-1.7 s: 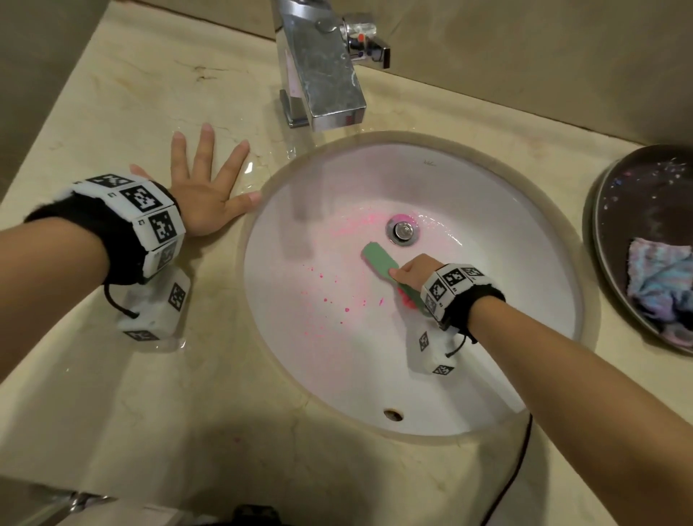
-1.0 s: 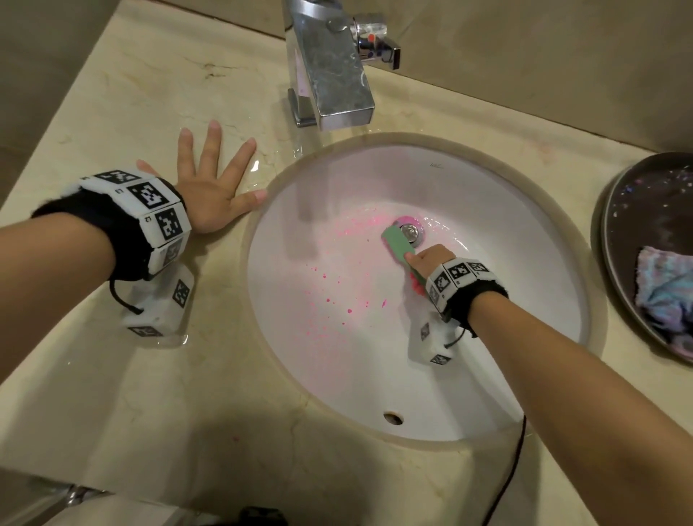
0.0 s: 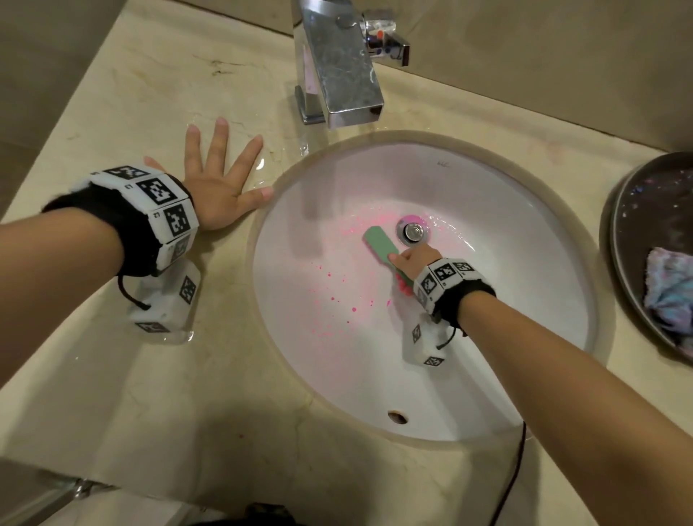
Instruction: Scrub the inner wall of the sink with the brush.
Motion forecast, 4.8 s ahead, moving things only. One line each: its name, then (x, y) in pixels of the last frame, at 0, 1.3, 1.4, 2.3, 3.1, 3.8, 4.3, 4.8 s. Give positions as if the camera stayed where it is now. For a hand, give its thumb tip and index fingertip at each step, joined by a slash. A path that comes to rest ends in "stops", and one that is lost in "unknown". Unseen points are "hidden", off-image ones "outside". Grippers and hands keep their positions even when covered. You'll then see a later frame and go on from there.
green scrub brush: (389, 256) (393, 271) (389, 270) (409, 278) (379, 276) (378, 264) (373, 263) (363, 268)
left hand: (275, 189)/(263, 141) (275, 189)/(263, 141) (275, 188)/(262, 140) (278, 326)/(246, 258) (281, 332)/(236, 271) stops
right hand: (385, 257)/(394, 276) (390, 269)/(390, 292) (385, 266)/(382, 290) (417, 285)/(419, 294) (383, 276)/(397, 299) (381, 268)/(393, 289) (379, 267)/(391, 283) (369, 271)/(382, 290)

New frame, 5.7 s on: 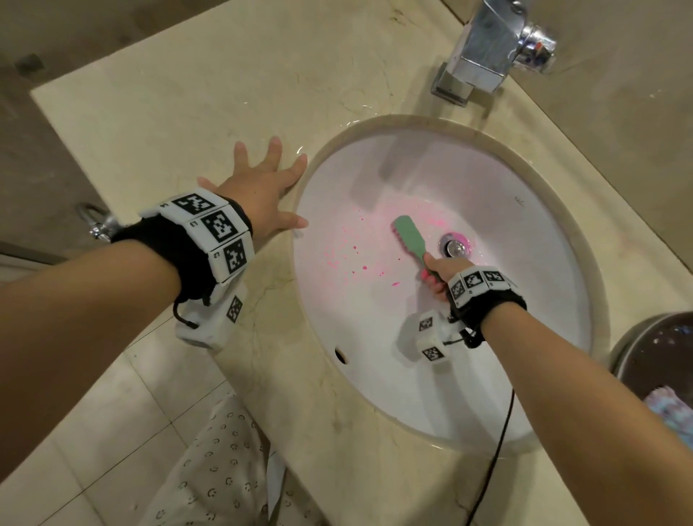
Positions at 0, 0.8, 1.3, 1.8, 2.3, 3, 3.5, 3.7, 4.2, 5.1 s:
green scrub brush: (419, 251) (397, 232) (420, 251) (385, 277) (365, 265) (371, 279) (372, 266) (389, 290) (373, 280) (418, 278)
right hand: (421, 254)/(424, 273) (397, 237)/(398, 252) (419, 255)/(424, 276) (389, 281)/(397, 303) (367, 272)/(375, 295) (374, 283)/(384, 306) (376, 269)/(383, 294) (391, 291)/(404, 316) (378, 283)/(386, 310) (419, 280)/(426, 307)

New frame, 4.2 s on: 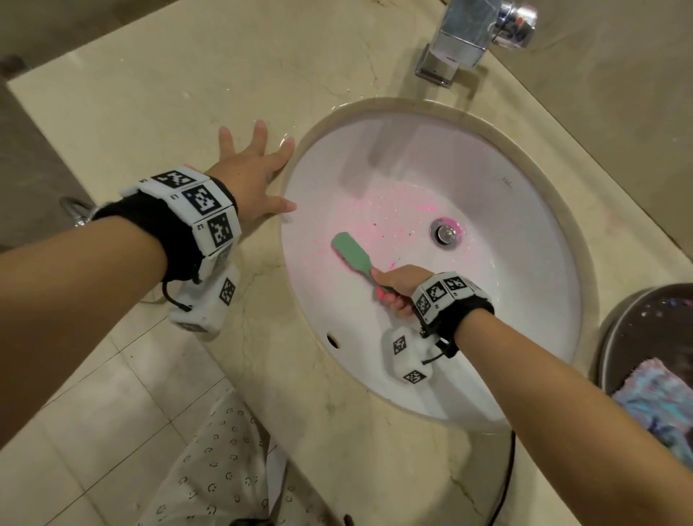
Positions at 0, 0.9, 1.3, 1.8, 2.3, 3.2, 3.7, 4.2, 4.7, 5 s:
green scrub brush: (365, 267) (410, 263) (383, 228) (418, 262) (369, 239) (391, 282) (364, 282) (375, 258) (407, 285) (359, 247)
right hand: (370, 270)/(379, 296) (411, 266)/(418, 292) (380, 232)/(387, 253) (420, 263)/(429, 288) (372, 241)/(382, 264) (394, 281)/(410, 304) (367, 283)/(390, 299) (375, 261)/(389, 288) (408, 280)/(427, 304) (361, 248)/(370, 275)

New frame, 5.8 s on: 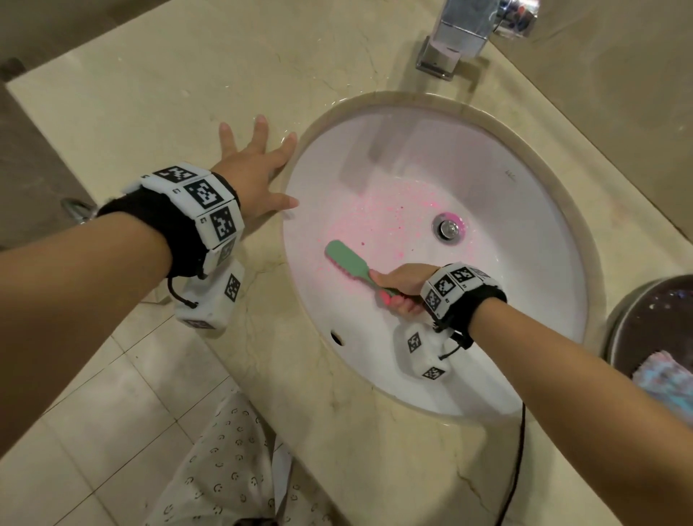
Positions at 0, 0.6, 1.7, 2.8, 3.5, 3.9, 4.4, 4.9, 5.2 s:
green scrub brush: (363, 272) (374, 256) (421, 274) (373, 255) (350, 270) (384, 285) (359, 306) (335, 290) (378, 283)
right hand: (365, 270)/(387, 296) (376, 255)/(389, 286) (422, 271)/(441, 300) (374, 258)/(390, 285) (353, 269)/(372, 298) (384, 280)/(408, 308) (359, 301)/(393, 330) (338, 289)/(366, 320) (380, 278)/(400, 311)

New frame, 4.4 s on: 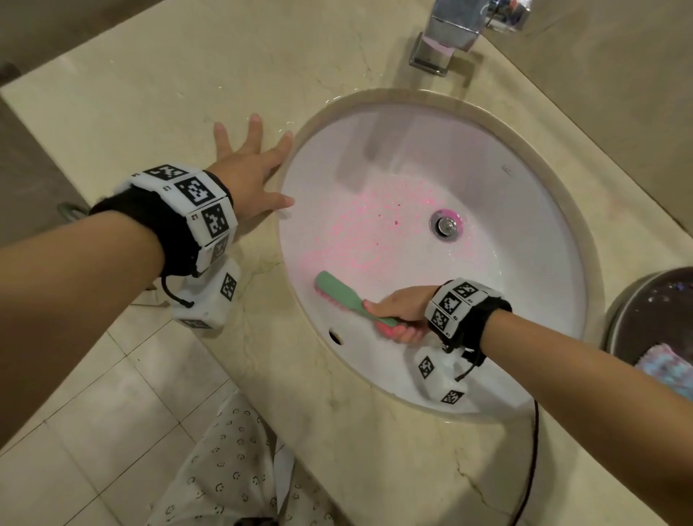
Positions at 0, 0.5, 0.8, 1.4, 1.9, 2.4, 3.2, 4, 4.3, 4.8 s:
green scrub brush: (357, 305) (333, 289) (376, 281) (380, 284) (352, 303) (341, 245) (344, 232) (362, 228) (365, 295) (417, 249)
right hand: (357, 299)/(391, 327) (335, 288)/(364, 318) (378, 276)/(399, 308) (380, 278)/(400, 312) (354, 301)/(386, 327) (341, 243)/(352, 281) (346, 232)/(352, 270) (362, 229)/(371, 265) (366, 296)/(396, 322) (417, 249)/(437, 281)

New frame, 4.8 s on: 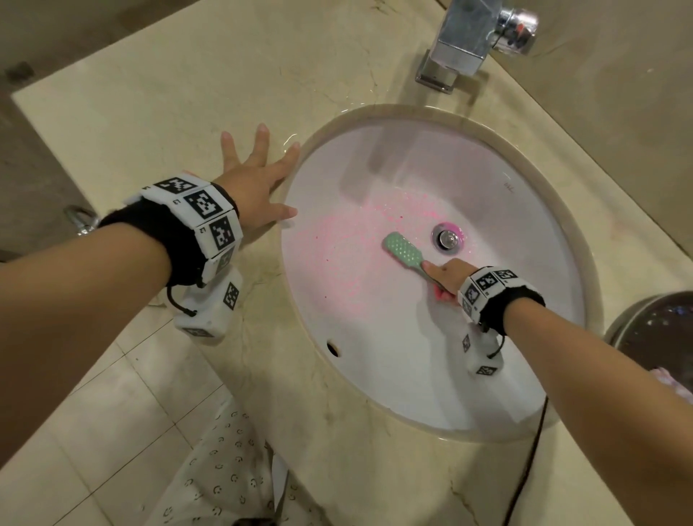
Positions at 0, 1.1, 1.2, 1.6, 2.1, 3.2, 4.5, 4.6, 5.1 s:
green scrub brush: (418, 262) (397, 247) (403, 260) (437, 254) (437, 271) (418, 280) (476, 296) (454, 293) (466, 294)
right hand: (417, 262)/(437, 295) (397, 247)/(403, 282) (405, 260)/(413, 295) (434, 253)/(433, 289) (434, 271)/(435, 306) (419, 281)/(416, 317) (474, 294)/(467, 323) (451, 291)/(447, 327) (466, 290)/(462, 330)

